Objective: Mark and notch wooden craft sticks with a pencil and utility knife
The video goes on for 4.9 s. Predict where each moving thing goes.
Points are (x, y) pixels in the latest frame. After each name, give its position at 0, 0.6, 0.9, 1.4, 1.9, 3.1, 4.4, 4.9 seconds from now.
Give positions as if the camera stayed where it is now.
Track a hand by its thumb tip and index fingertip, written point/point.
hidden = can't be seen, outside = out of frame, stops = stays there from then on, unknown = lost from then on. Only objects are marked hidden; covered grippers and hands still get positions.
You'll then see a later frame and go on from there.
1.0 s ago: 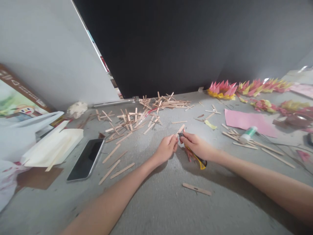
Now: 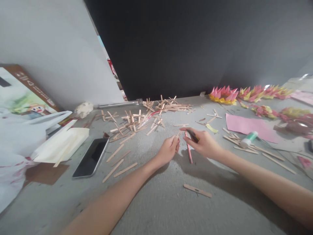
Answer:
yellow and black utility knife: (192, 136) (190, 138) (189, 138) (186, 137) (186, 136) (197, 127) (190, 133) (196, 129)
wooden craft stick: (179, 136) (179, 138) (179, 138) (178, 138) (170, 128) (171, 126) (174, 139) (174, 142)
red pencil: (189, 149) (189, 149) (189, 149) (189, 149) (189, 149) (189, 149) (190, 148) (192, 136)
left hand: (179, 136)/(177, 147) (179, 136)/(178, 148) (180, 137)/(179, 148) (180, 138)/(178, 149) (171, 130)/(171, 139) (172, 130)/(172, 129) (177, 143)/(176, 135) (175, 145)/(177, 138)
right hand: (185, 138)/(181, 132) (184, 139)/(180, 137) (182, 138)/(181, 137) (182, 137)/(181, 136) (182, 136)/(182, 136) (195, 129)/(195, 126) (185, 139)/(185, 133) (192, 129)/(191, 129)

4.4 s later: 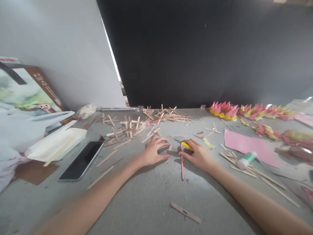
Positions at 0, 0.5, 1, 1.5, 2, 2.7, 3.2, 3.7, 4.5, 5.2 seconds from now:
yellow and black utility knife: (186, 146) (192, 142) (192, 139) (181, 152) stops
red pencil: (182, 163) (187, 151) (189, 144) (187, 137) stops
left hand: (171, 156)/(172, 147) (170, 157)/(173, 150) (173, 162)/(172, 149) stops
right hand: (180, 152)/(181, 145) (189, 143)/(187, 142) (189, 142)/(191, 136) (185, 153)/(179, 152) (186, 152)/(179, 148) stops

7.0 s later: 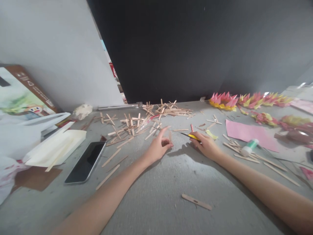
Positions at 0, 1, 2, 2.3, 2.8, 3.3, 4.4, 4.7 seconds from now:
yellow and black utility knife: (193, 136) (185, 141) stops
right hand: (192, 139)/(188, 136) (190, 143)/(182, 137) stops

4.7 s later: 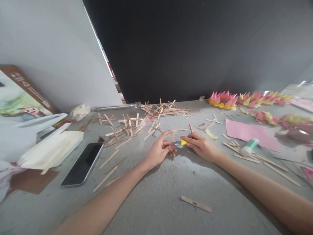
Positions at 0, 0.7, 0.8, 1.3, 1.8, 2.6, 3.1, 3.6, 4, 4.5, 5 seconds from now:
left hand: (176, 145)/(174, 132) (177, 144)/(172, 131) (176, 144)/(171, 131) (175, 145)/(171, 132) (173, 145)/(171, 145) (173, 145)/(172, 138) (174, 147)/(172, 137) (173, 147)/(174, 134) stops

